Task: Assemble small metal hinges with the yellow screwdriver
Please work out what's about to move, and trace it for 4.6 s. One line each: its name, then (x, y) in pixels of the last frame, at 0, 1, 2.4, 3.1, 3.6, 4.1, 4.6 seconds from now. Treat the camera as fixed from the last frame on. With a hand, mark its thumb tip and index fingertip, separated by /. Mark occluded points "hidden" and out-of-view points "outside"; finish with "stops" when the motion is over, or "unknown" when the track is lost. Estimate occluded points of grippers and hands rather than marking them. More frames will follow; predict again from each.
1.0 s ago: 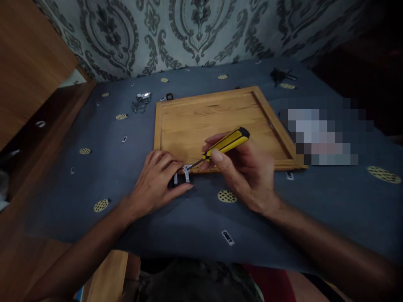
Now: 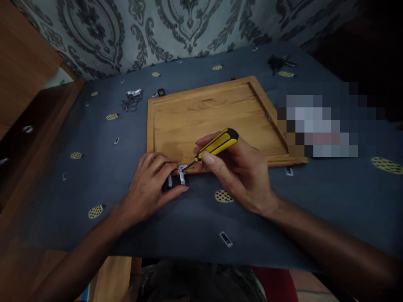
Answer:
yellow and black screwdriver: (209, 150) (187, 157) (203, 139) (201, 145) (197, 146) stops
left hand: (187, 186)/(181, 169) (185, 185)/(180, 170) (157, 159)/(156, 153) (127, 141)/(128, 141) (115, 127)/(116, 125) (128, 109)/(124, 103) (128, 113)/(125, 107)
right hand: (201, 156)/(195, 149) (167, 175)/(189, 170) (204, 125)/(202, 132) (202, 138)/(207, 131) (204, 139)/(204, 142) stops

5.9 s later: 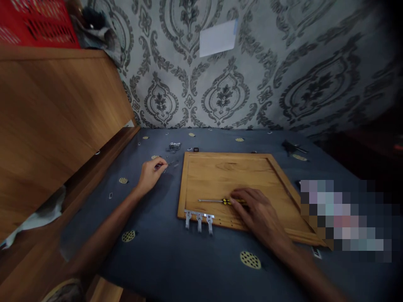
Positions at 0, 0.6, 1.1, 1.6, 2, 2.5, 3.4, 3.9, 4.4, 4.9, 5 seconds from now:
small metal hinge: (157, 160) (216, 202) (247, 246) (240, 240) (228, 231) (224, 228) stops
left hand: (167, 165)/(167, 168) (209, 199)/(203, 198) (242, 239)/(230, 228) (231, 221)/(225, 220) (228, 252)/(222, 224) (226, 242)/(218, 223) (221, 238)/(221, 223) (227, 244)/(219, 215) (227, 242)/(217, 221) stops
right hand: (232, 198)/(230, 198) (233, 200)/(227, 192) (261, 261)/(254, 254) (244, 260)/(240, 260) (229, 243)/(225, 246) (221, 242)/(224, 248) (236, 240)/(221, 226) (233, 240)/(220, 229) stops

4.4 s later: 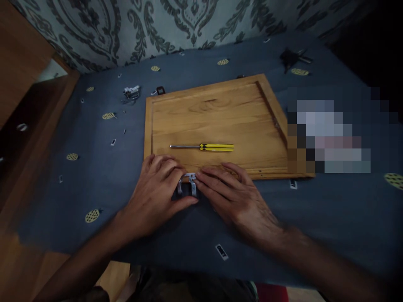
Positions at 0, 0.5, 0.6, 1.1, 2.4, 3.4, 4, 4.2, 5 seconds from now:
left hand: (197, 197)/(187, 178) (195, 196)/(185, 177) (196, 197)/(186, 176) (196, 196)/(188, 179) (199, 196)/(190, 180) (195, 195)/(188, 175) (184, 191)/(180, 171) (190, 209)/(184, 174) (186, 197)/(183, 177)
right hand: (204, 193)/(193, 185) (203, 193)/(192, 184) (204, 193)/(193, 184) (204, 193)/(192, 185) (203, 196)/(193, 188) (202, 196)/(195, 193) stops

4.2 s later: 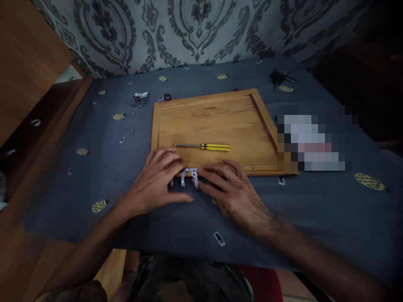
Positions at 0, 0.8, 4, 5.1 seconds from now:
left hand: (193, 200)/(187, 169) (189, 189)/(186, 172) unknown

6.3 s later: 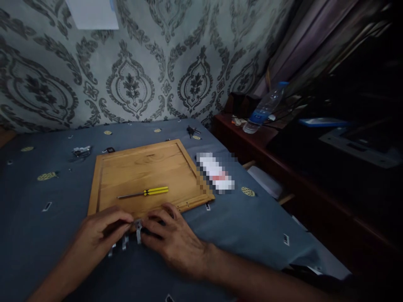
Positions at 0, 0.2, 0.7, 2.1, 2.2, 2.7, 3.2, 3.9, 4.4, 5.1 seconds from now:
left hand: (130, 221)/(132, 226) (128, 221)/(133, 226) (129, 223)/(134, 228) (132, 222)/(135, 225) (133, 222)/(137, 225) (135, 221)/(139, 226) (135, 221)/(138, 225) (135, 223)/(142, 223) (136, 222)/(143, 223) (134, 220)/(139, 225)

